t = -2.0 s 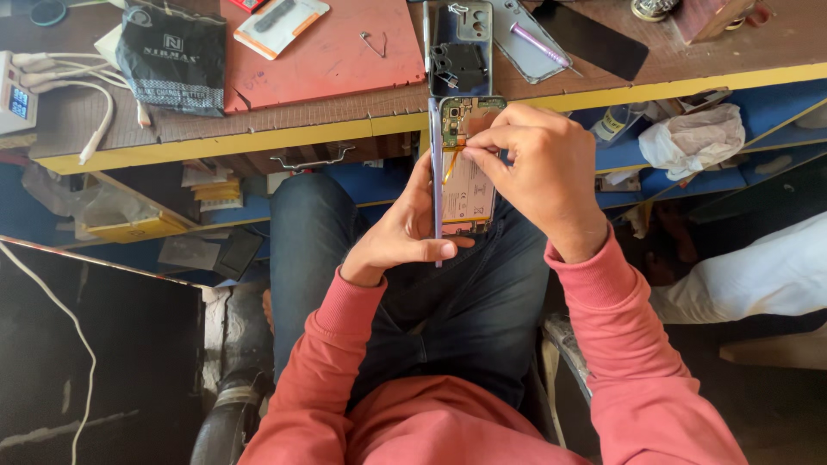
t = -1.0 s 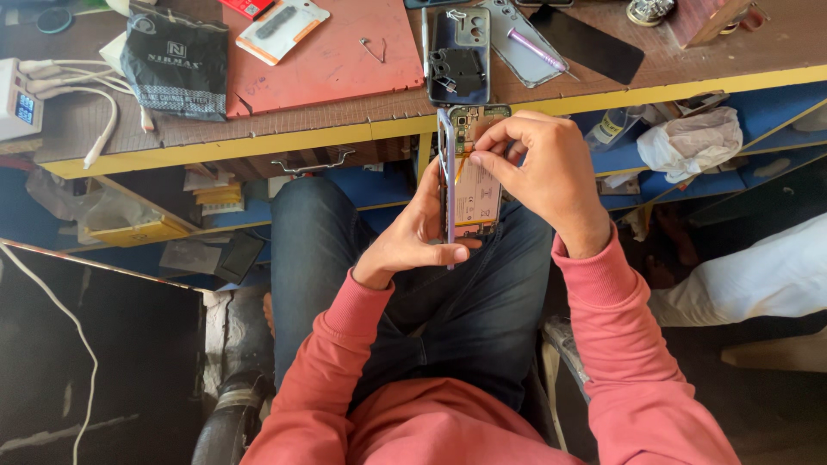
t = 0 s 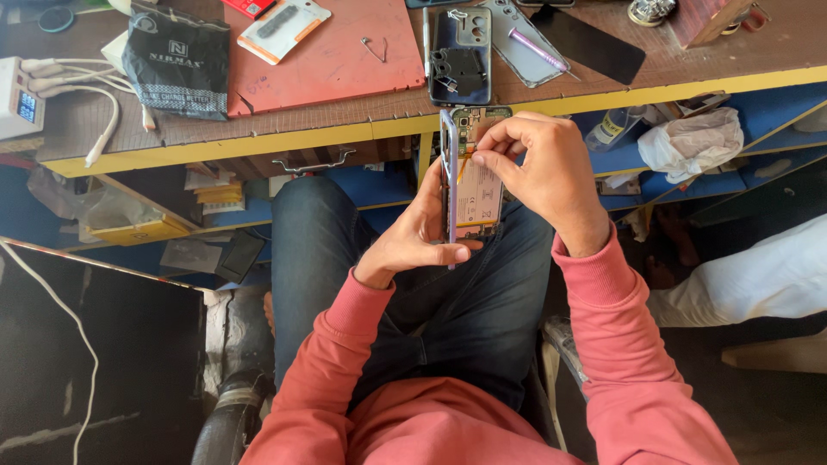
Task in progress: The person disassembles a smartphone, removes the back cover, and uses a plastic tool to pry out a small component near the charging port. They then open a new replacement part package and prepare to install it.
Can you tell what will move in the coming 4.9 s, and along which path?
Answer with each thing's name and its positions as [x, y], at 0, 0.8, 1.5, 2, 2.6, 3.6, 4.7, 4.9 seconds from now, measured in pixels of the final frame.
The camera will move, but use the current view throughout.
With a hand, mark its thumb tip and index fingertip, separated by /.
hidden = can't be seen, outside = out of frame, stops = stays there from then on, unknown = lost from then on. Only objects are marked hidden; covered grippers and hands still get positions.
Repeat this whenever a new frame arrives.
opened smartphone body with battery: [476, 176] [479, 175] [479, 177] [483, 179] [479, 176] [492, 164] [504, 160] [507, 157]
lavender phone frame: [450, 189] [444, 186] [448, 186] [454, 190] [438, 186] [433, 159] stops
small black speaker module: hidden hidden hidden hidden hidden [463, 225] [477, 223] [480, 220]
left hand: [466, 254]/[456, 147] [461, 250]/[459, 148] [463, 252]/[458, 148] [468, 254]/[464, 152] [454, 249]/[458, 152] [413, 210]/[457, 157] [407, 220]/[450, 163] [407, 222]/[452, 166]
right hand: [478, 157]/[485, 145] [482, 163]/[490, 148] [481, 160]/[482, 145] [481, 165]/[489, 156] [496, 153]/[517, 109] [515, 153]/[515, 129] [523, 146]/[519, 121] [527, 144]/[523, 118]

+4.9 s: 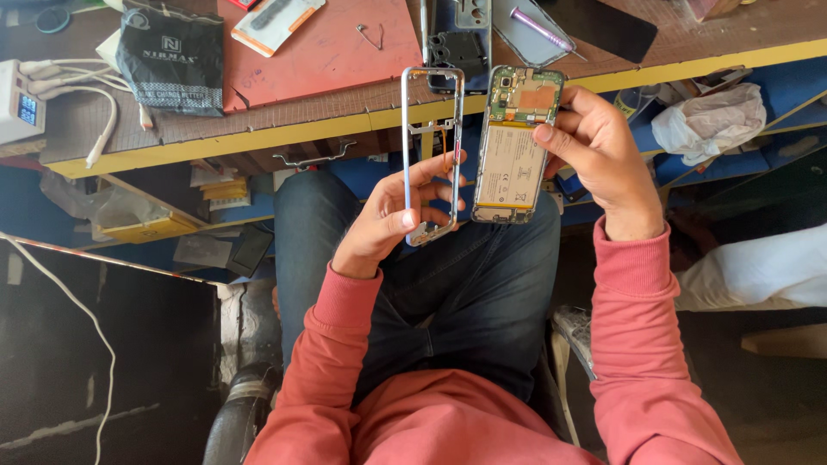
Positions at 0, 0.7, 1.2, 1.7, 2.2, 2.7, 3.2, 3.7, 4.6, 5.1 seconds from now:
opened smartphone body with battery: [517, 146] [523, 126] [490, 132] [475, 121] [391, 91] [353, 76] [331, 60] [336, 63] [335, 63] [343, 69]
lavender phone frame: [433, 154] [405, 125] [468, 41] [442, 24] stops
small black speaker module: [488, 213] [484, 187] [441, 182] [396, 150] [345, 115] [288, 75] [267, 63] [271, 65] [268, 64] [336, 117]
left hand: [411, 217]/[458, 157] [409, 202]/[413, 124] [441, 71]/outside [449, 149]/[428, 77] [372, 141]/[345, 50] [338, 124]/[308, 33] [314, 110]/[280, 34] [302, 98]/[279, 26] [297, 94]/[279, 28] [289, 75]/[285, 35]
right hand: [538, 131]/[534, 103] [548, 114]/[549, 85] [520, 124]/[522, 88] [501, 126]/[509, 87] [439, 103]/[440, 61] [428, 69]/[437, 41] [385, 91]/[368, 9] [388, 96]/[373, 18] [392, 87]/[378, 21] [400, 73]/[387, 7]

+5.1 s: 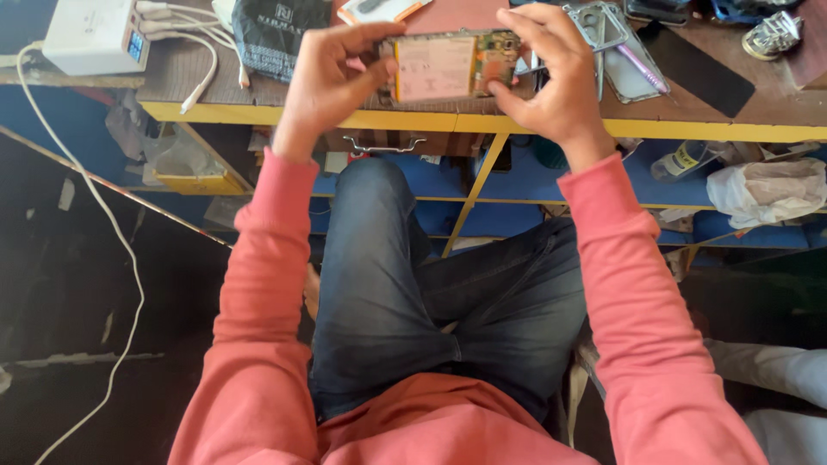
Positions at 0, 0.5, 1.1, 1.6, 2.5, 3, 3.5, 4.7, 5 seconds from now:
opened smartphone body with battery: [447, 67] [575, 182] [587, 171] [688, 160] [641, 170] [627, 172] [615, 174] [674, 179] [674, 179]
slim silver pry tool: [531, 46] [531, 46] [531, 46] [531, 46] [531, 46] hidden hidden [455, 202] [459, 200]
small black speaker module: [433, 110] [493, 180] [525, 205] [615, 193] [578, 215] [565, 217] [556, 220] [575, 238] [574, 237]
left hand: [396, 62]/[403, 24] [506, 187]/[510, 152] [538, 226]/[533, 166] [483, 123]/[476, 104] unknown
right hand: [497, 81]/[508, 18] [563, 245]/[600, 133] [588, 213]/[570, 132] [668, 205]/[671, 116] [634, 216]/[632, 124] [621, 218]/[614, 128] [605, 218]/[599, 127] [617, 240]/[630, 157] [616, 236]/[631, 162]

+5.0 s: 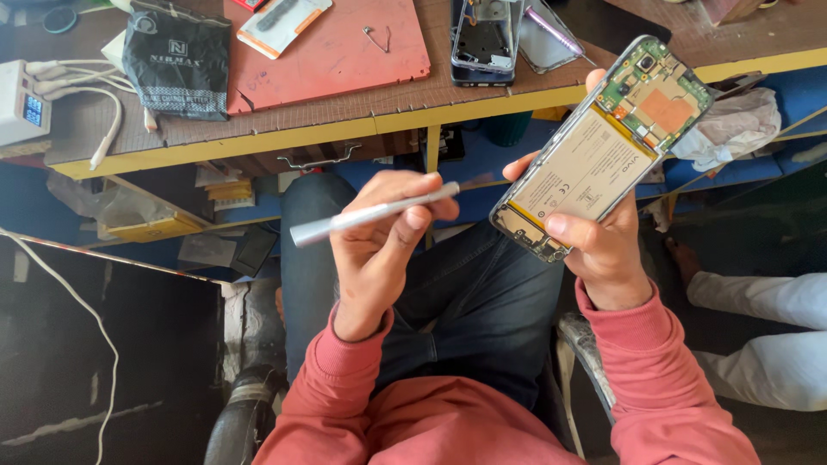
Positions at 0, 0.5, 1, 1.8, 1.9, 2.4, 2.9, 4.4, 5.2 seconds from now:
opened smartphone body with battery: [601, 149] [599, 150] [595, 153] [604, 159] [604, 161] [574, 151] [568, 152] [577, 151] [555, 151]
slim silver pry tool: [381, 212] [385, 205] [376, 218] [392, 239] [396, 251] [386, 181] [403, 171] [392, 183] [411, 173]
small black speaker module: [516, 225] [514, 223] [505, 228] [500, 226] [500, 224] [494, 226] [493, 230] [495, 225] [485, 231]
left hand: [423, 207]/[430, 183] [438, 215]/[438, 194] [438, 217]/[439, 206] [462, 212]/[452, 203] [467, 212]/[454, 205] [444, 193]/[447, 191] [445, 189]/[450, 195] [447, 194]/[451, 190] [448, 188]/[456, 195]
right hand: [555, 216]/[558, 137] [552, 216]/[554, 136] [542, 219]/[555, 130] [533, 211]/[540, 153] [533, 209]/[542, 153] [525, 203]/[523, 152] [526, 206]/[514, 161] [520, 208]/[546, 120] [492, 239]/[502, 153]

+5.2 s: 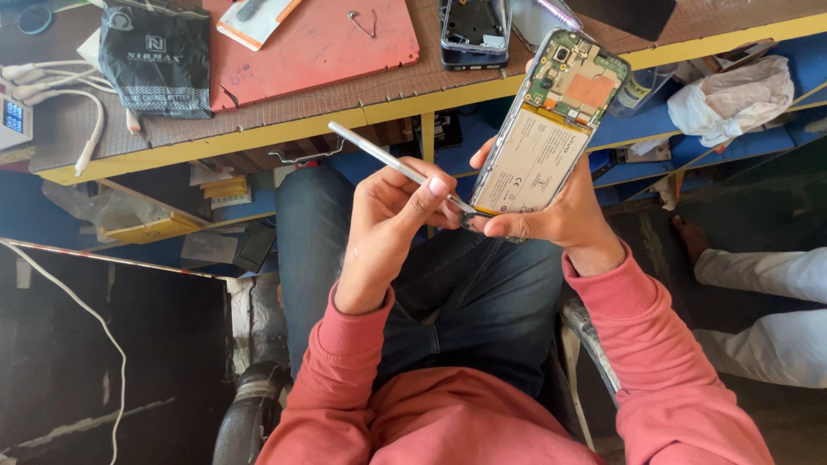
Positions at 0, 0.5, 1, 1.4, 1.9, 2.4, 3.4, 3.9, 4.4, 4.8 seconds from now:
opened smartphone body with battery: [548, 136] [543, 138] [550, 125] [556, 123] [577, 118] [594, 130] [595, 119] [598, 124] stops
slim silver pry tool: [398, 167] [354, 159] [343, 31] [417, 6] [441, 37] stops
small black speaker module: [479, 222] [478, 219] [488, 199] [494, 198] [485, 172] [488, 169] [472, 200] [472, 210] [486, 204] [493, 212]
left hand: [438, 180]/[448, 186] [397, 159]/[409, 162] [373, 65]/[334, 7] [427, 32]/outside [499, 202]/[455, 133] [502, 198]/[472, 140] [457, 192]/[445, 185] [456, 212]/[443, 206] [469, 213]/[460, 200] [475, 217]/[465, 196]
right hand: [487, 230]/[493, 140] [491, 231]/[496, 138] [506, 200]/[511, 119] [522, 184]/[518, 115] [565, 140]/[539, 101] [551, 166]/[559, 110] [606, 141]/[560, 109] [589, 168]/[557, 111] [544, 192]/[552, 120] [526, 204]/[553, 121]

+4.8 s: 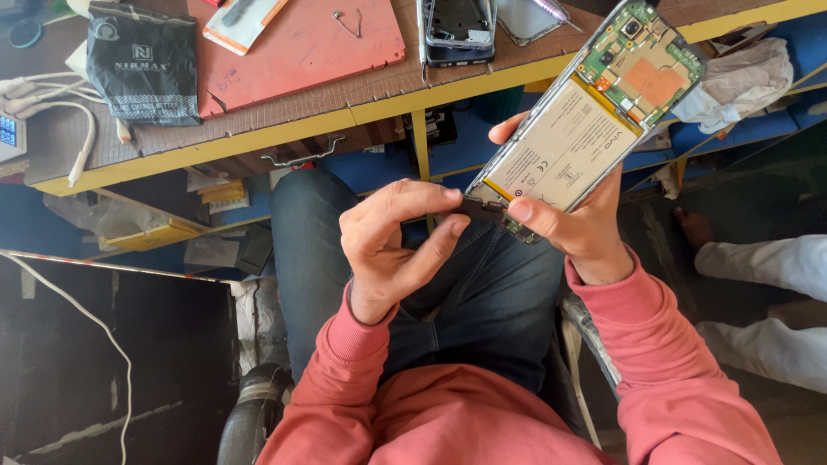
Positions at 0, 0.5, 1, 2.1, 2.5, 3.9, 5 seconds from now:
opened smartphone body with battery: [585, 124] [586, 124] [595, 115] [600, 113] [600, 111] [574, 130] [521, 150]
small black speaker module: [479, 209] [482, 206] [484, 204] [482, 194] [482, 191] [473, 212] [458, 206]
right hand: [514, 201]/[539, 116] [518, 197]/[540, 115] [527, 186]/[549, 111] [546, 172]/[550, 106] [548, 170]/[552, 102] [632, 164]/[543, 105] [589, 132]/[497, 113]

